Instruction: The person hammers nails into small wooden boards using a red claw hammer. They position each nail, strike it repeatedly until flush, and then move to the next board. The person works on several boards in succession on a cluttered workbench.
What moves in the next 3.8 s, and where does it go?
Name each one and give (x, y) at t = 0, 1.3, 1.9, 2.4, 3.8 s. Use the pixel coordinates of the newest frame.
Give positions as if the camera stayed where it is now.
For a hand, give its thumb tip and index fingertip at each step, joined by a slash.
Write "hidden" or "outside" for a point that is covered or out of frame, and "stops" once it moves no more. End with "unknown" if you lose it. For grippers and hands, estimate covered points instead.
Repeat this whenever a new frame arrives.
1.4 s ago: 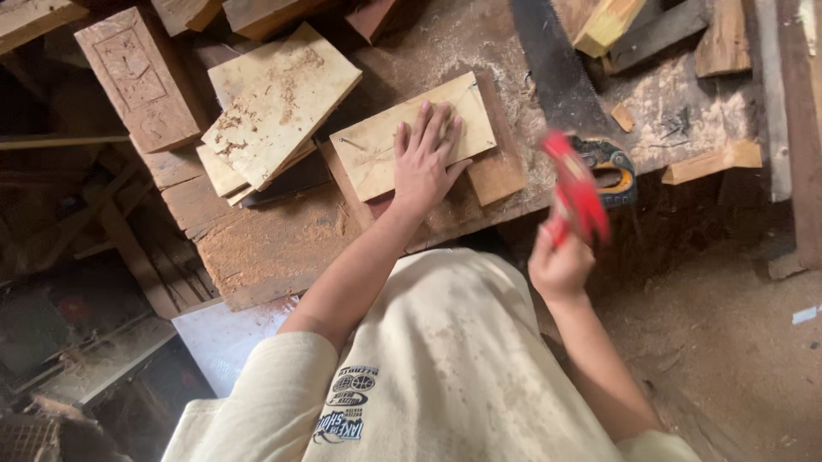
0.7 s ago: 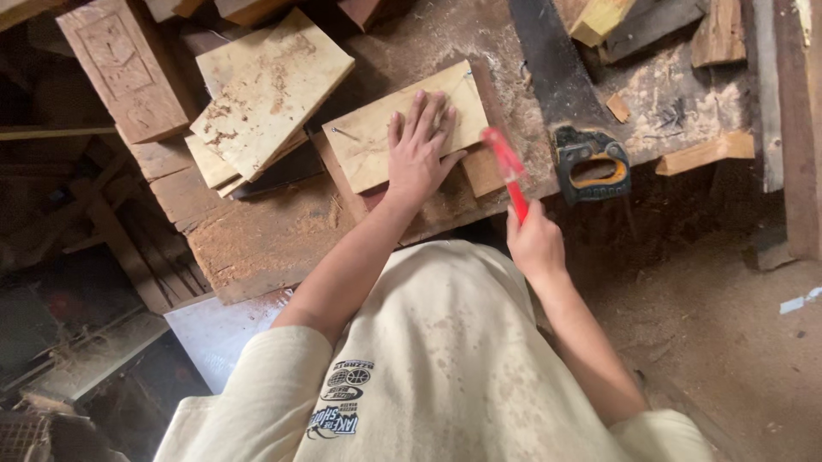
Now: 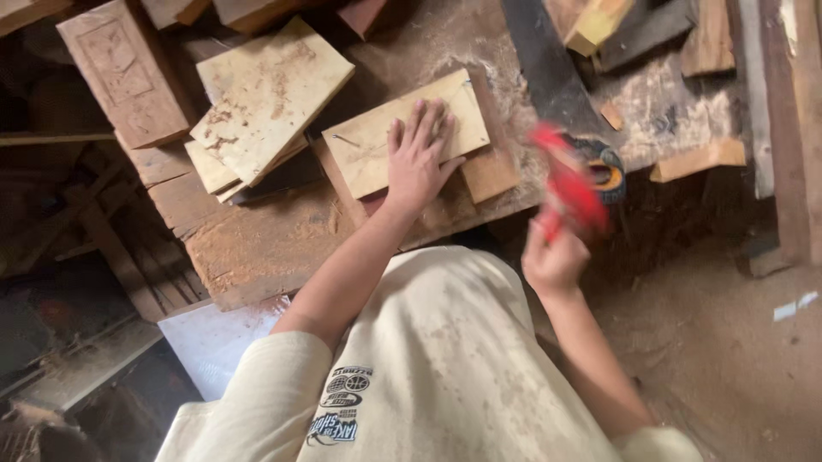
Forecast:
red claw hammer: (563, 199) (541, 166) (571, 164) (583, 155) (481, 141)
left hand: (462, 159)/(451, 110) (464, 159)/(453, 112) (464, 159)/(448, 106) (464, 159)/(445, 105) (396, 168)/(400, 162)
right hand: (538, 223)/(543, 225) (536, 200)/(547, 207) (556, 209)/(567, 194) (564, 200)/(572, 191) (499, 172)/(510, 183)

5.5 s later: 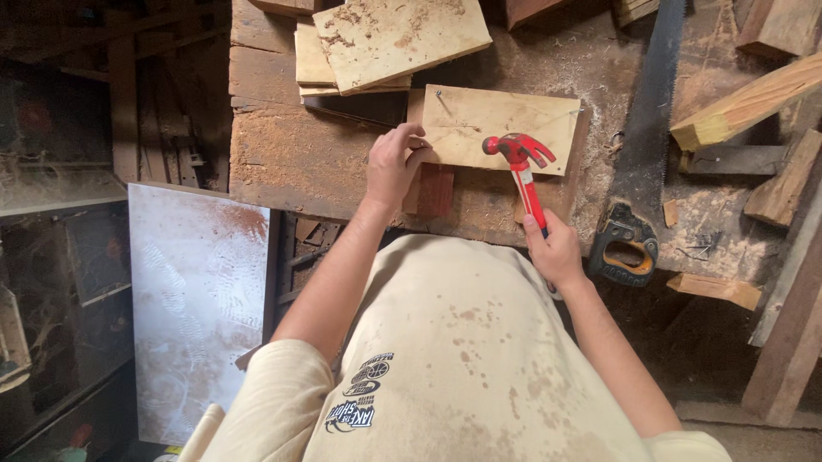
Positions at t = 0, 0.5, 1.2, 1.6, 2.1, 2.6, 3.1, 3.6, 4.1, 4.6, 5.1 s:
red claw hammer: (524, 181) (527, 178) (503, 197) (507, 202) (499, 199) (538, 204) (543, 229) (538, 195) (513, 189) (521, 186) (536, 189)
small metal nail: (423, 144) (451, 150) (452, 156) (452, 157) (452, 160) (481, 144) stops
left hand: (432, 147)/(424, 133) (453, 153)/(450, 145) (451, 158)/(449, 152) (449, 159)/(447, 153) (452, 160)/(450, 154) (467, 185)/(468, 130) (468, 193)/(468, 128) (468, 194)/(468, 125) (472, 193)/(473, 126) stops
right hand: (528, 215)/(532, 229) (529, 215)/(532, 231) (511, 229)/(520, 216) (514, 232)/(523, 215) (515, 228)/(523, 216) (532, 237)/(537, 237) (507, 242)/(517, 225) (514, 222)/(524, 222) (514, 225)/(524, 220) (516, 221)/(526, 221) (521, 227)/(531, 226)

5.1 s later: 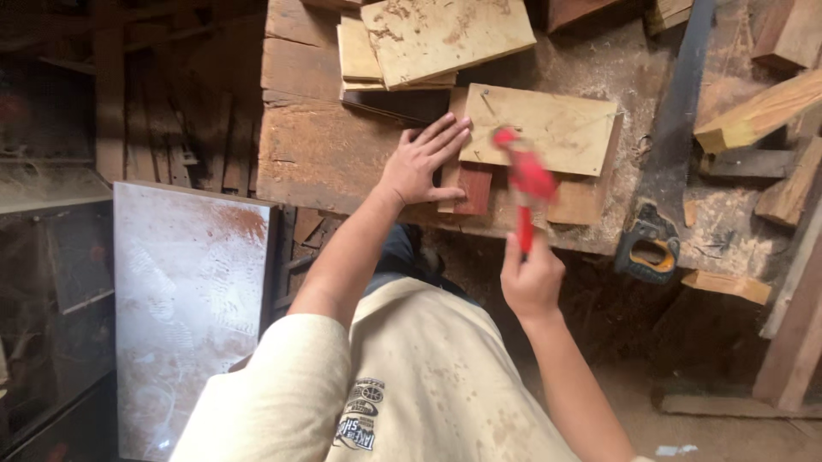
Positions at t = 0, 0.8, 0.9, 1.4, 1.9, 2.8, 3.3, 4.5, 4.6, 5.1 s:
red claw hammer: (525, 194) (524, 198) (520, 181) (502, 186) (516, 188) (497, 184) (494, 187) (645, 239) (616, 262) (569, 251)
left hand: (463, 193)/(465, 123) (463, 189)/(464, 121) (463, 190)/(465, 121) (462, 191)/(464, 114) (450, 202)/(467, 115) (445, 209)/(469, 118) stops
right hand: (511, 231)/(520, 230) (495, 219)/(507, 223) (504, 218)/(517, 218) (498, 223)/(508, 223) (511, 224)/(520, 223) (494, 221)/(505, 227) (490, 221)/(506, 229) (559, 239)/(558, 235) (537, 239)/(547, 233) (508, 240)/(512, 245)

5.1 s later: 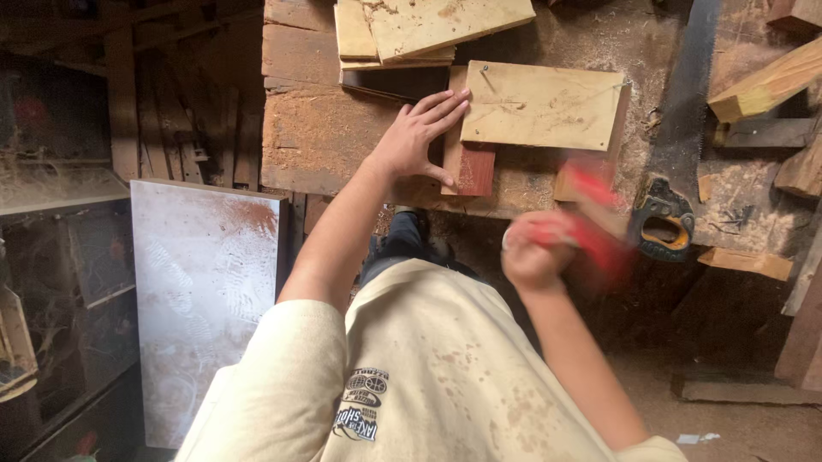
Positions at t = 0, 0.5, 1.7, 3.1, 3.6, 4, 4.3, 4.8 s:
red claw hammer: (578, 231) (574, 164) (570, 165) (609, 145) (632, 180) (599, 187) (593, 179) (594, 173)
pale board with brown speckles: (444, 18) (444, 18) (444, 18) (357, 5) (470, 215) (482, 211) (505, 209) (487, 201)
left hand: (447, 191)/(466, 97) (459, 161)/(458, 112) (483, 174)/(497, 136) (332, 109)/outside (394, 235)/(424, 176) (420, 230)/(393, 171) (438, 226)/(398, 186) (430, 224)/(392, 179)
right hand: (513, 221)/(518, 226) (557, 209)/(572, 201) (558, 206)/(576, 194) (567, 193)/(562, 198) (589, 219)/(586, 221) (551, 234)/(578, 228) (547, 245)/(579, 227) (546, 229)/(573, 221)

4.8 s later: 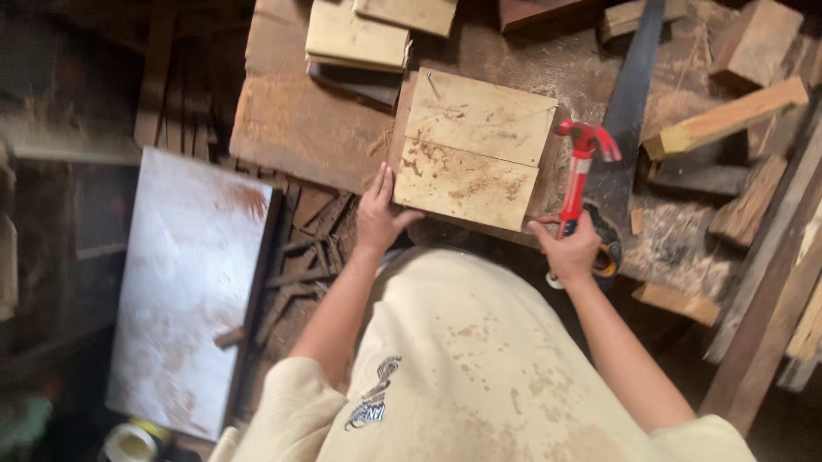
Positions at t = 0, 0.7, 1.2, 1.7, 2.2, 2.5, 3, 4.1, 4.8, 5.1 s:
red claw hammer: (579, 171) (536, 177) (558, 194) (588, 217) (599, 224) (602, 224) (601, 223) (581, 203) (456, 150) (445, 130)
pale board with brown speckles: (465, 185) (342, 125) stops
left hand: (419, 218)/(384, 169) (386, 174)/(349, 126) (496, 216)/(514, 202) (536, 217)/(539, 210) (547, 223)/(552, 212) (544, 209)/(550, 203) (541, 206)/(545, 200) (507, 157)/(520, 153) (338, 114)/(336, 96) (327, 117)/(326, 105)
right hand: (531, 225)/(559, 219) (498, 209)/(516, 212) (534, 223)/(550, 227) (562, 242)/(571, 249) (577, 250)/(584, 254) (580, 252)/(587, 255) (581, 251)/(588, 255) (553, 230)/(562, 232) (408, 195)/(433, 192) (405, 176)/(422, 172)

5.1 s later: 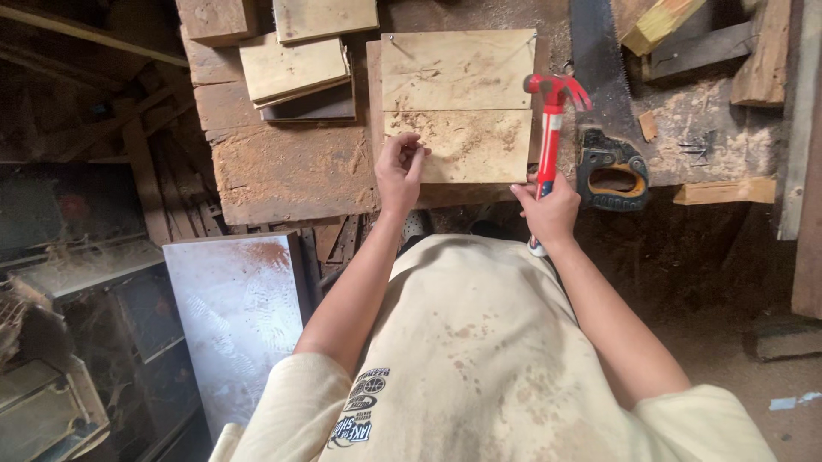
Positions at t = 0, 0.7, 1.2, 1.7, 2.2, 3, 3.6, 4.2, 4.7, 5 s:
red claw hammer: (551, 128) (547, 126) (597, 150) (593, 150) (592, 152) (571, 152) (551, 162) (586, 154) (580, 159) (569, 171)
small metal nail: (419, 145) (435, 142) (509, 119) (512, 124) (511, 125) (513, 127) (512, 128) (510, 127) (517, 132) (517, 132)
left hand: (420, 149)/(417, 138) (433, 146)/(431, 135) (505, 123)/(507, 110) (507, 130)/(512, 116) (507, 130)/(508, 122) (508, 132)/(507, 126) (506, 133)/(509, 127) (505, 134)/(508, 128) (504, 141)/(508, 118) (487, 204)/(486, 132)
right hand: (515, 185)/(532, 177) (518, 183)/(532, 177) (563, 206)/(575, 202) (564, 206)/(577, 206) (564, 206)/(577, 205) (558, 202)/(572, 197) (559, 206)/(569, 197) (578, 204)/(590, 194) (574, 206)/(585, 197) (563, 213)/(573, 205)

